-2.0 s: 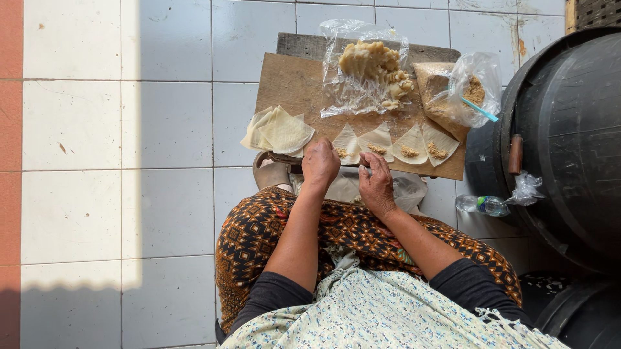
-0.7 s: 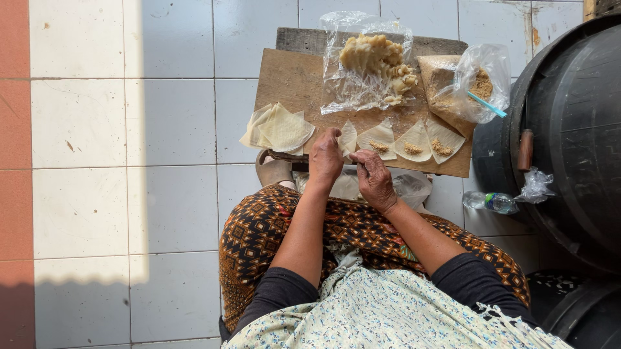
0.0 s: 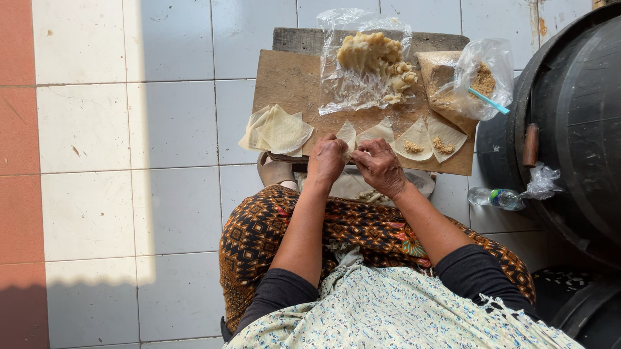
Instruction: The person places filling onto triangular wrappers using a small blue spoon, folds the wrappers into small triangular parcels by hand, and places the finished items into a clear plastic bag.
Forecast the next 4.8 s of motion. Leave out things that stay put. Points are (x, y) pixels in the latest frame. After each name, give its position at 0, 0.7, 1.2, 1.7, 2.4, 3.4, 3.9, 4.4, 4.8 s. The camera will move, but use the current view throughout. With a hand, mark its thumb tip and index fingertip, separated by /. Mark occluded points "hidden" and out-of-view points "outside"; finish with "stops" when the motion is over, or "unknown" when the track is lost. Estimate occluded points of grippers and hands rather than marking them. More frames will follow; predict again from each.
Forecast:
left hand: (344, 155)/(345, 149) (340, 147)/(338, 145) (339, 151)/(338, 149) (343, 152)/(342, 149) (340, 147)/(341, 143) (343, 149)/(343, 146) (346, 151)/(341, 133) (344, 146)/(340, 130) (341, 140)/(334, 121)
right hand: (356, 159)/(354, 154) (355, 151)/(354, 149) (353, 153)/(351, 147) (354, 152)/(352, 148) (352, 148)/(352, 143) (367, 149)/(356, 139) (350, 150)/(355, 128) (348, 143)/(350, 128) (348, 142)/(349, 123)

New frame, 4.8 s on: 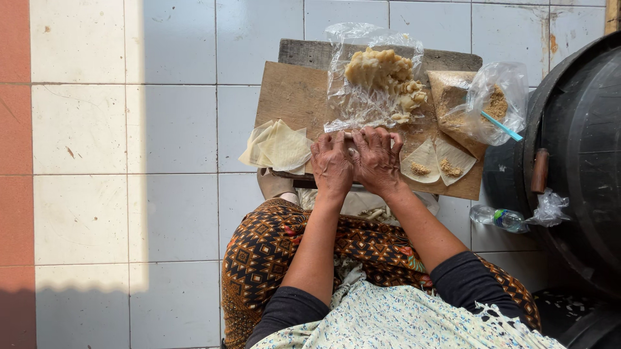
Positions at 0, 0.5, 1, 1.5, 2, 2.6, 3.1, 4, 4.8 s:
left hand: (346, 150)/(340, 131) (342, 143)/(342, 137) (363, 149)/(358, 150) (370, 158)/(367, 157) (372, 158)/(372, 147) (377, 165)/(377, 160) (375, 161)/(374, 154) (370, 163)/(369, 161) (375, 161)/(374, 160)
right hand: (353, 153)/(355, 133) (383, 157)/(382, 147) (398, 174)/(405, 176) (394, 170)/(398, 172) (392, 169)/(391, 163) (386, 166)/(387, 160) (390, 168)/(389, 162) (386, 167)/(389, 165) (390, 165)/(391, 162)

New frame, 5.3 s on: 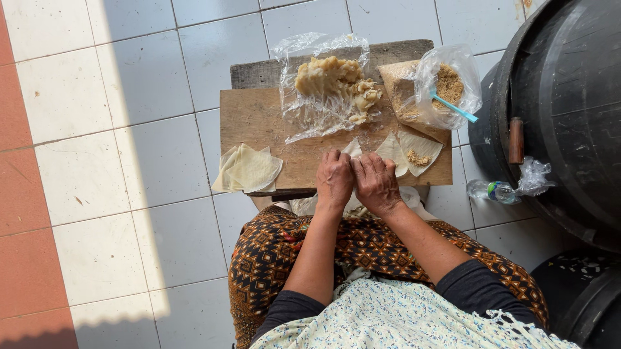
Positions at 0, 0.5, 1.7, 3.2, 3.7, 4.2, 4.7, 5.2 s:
triangular wrapper with filling: (353, 152) (353, 150) (353, 134) hidden hidden hidden hidden hidden
triangular wrapper with filling: (420, 153) (420, 153) (420, 153) (420, 153) (420, 153) (420, 153) (410, 149) (407, 152)
left hand: (348, 163)/(347, 162) (354, 167)/(348, 151) (341, 153)/(341, 147) (376, 162)/(371, 161) (376, 157)/(375, 158) (374, 160)/(371, 152) (376, 165)/(382, 160) (375, 165)/(382, 161)
right hand: (358, 171)/(355, 158) (356, 175)/(360, 150) (358, 141)/(359, 128) (394, 176)/(402, 174) (394, 170)/(398, 170) (386, 175)/(387, 167) (399, 168)/(401, 164) (426, 151)/(431, 150)

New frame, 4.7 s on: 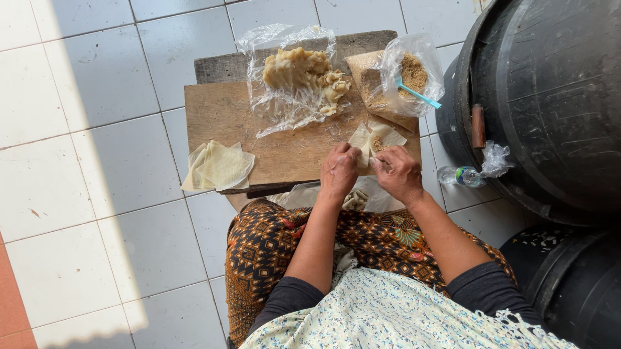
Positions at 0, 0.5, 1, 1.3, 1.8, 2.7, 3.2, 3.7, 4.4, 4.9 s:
triangular wrapper with filling: (384, 140) (384, 143) (394, 143) (397, 137) stops
right hand: (376, 160)/(379, 155) (403, 142)/(408, 140) (415, 138)/(416, 136) (414, 142)/(426, 128) (387, 154)/(385, 143) (371, 155)/(371, 151) (377, 159)/(373, 150) (375, 165)/(368, 159) (373, 161)/(372, 156) (374, 152)/(373, 147)

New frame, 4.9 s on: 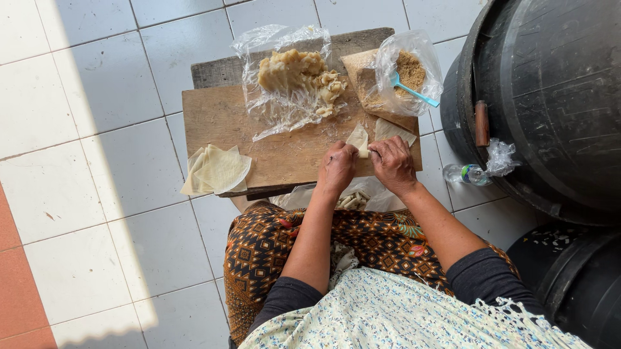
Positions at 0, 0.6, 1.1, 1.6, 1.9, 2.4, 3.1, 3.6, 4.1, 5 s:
triangular wrapper with filling: (359, 142) (360, 143) (360, 149) (359, 147) (361, 148) (360, 150) (358, 148) (355, 152) (350, 133) hidden
left hand: (355, 153)/(355, 153) (351, 154)/(352, 150) (353, 160)/(350, 159) (353, 162)/(353, 159) (349, 159)/(353, 154) (353, 162)/(352, 158) (356, 167)/(349, 148) (355, 161)/(351, 143) (336, 158)/(333, 135) (381, 157)/(377, 156)
right hand: (373, 152)/(371, 147) (367, 158)/(366, 151) (365, 161)/(368, 156) (369, 161)/(366, 160) (367, 155)/(367, 152) (368, 159)/(365, 157) (364, 165)/(363, 148) (358, 158)/(360, 137) (354, 143)/(356, 125) (411, 140)/(415, 137)

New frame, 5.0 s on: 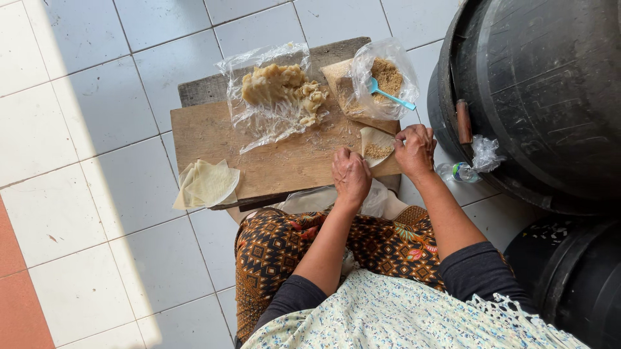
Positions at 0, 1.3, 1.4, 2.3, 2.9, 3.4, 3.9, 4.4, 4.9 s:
triangular wrapper with filling: (376, 146) (352, 152) (350, 151) (349, 149) (349, 149) (350, 148) (349, 149) (350, 161) (349, 161)
left hand: (364, 162)/(360, 161) (348, 154)/(348, 147) (346, 153)/(344, 142) (351, 161)/(354, 156) (352, 160)/(353, 155) (349, 156)/(347, 153) (349, 162)/(350, 157) (347, 164)/(343, 163) (346, 171)/(347, 166)
right hand: (395, 143)/(399, 139) (366, 161)/(369, 159) (365, 161)/(368, 159) (367, 166)/(359, 162) (364, 161)/(365, 152) (361, 154)/(363, 149) (360, 161)/(356, 154) (357, 168)/(360, 164) (365, 170)/(360, 165)

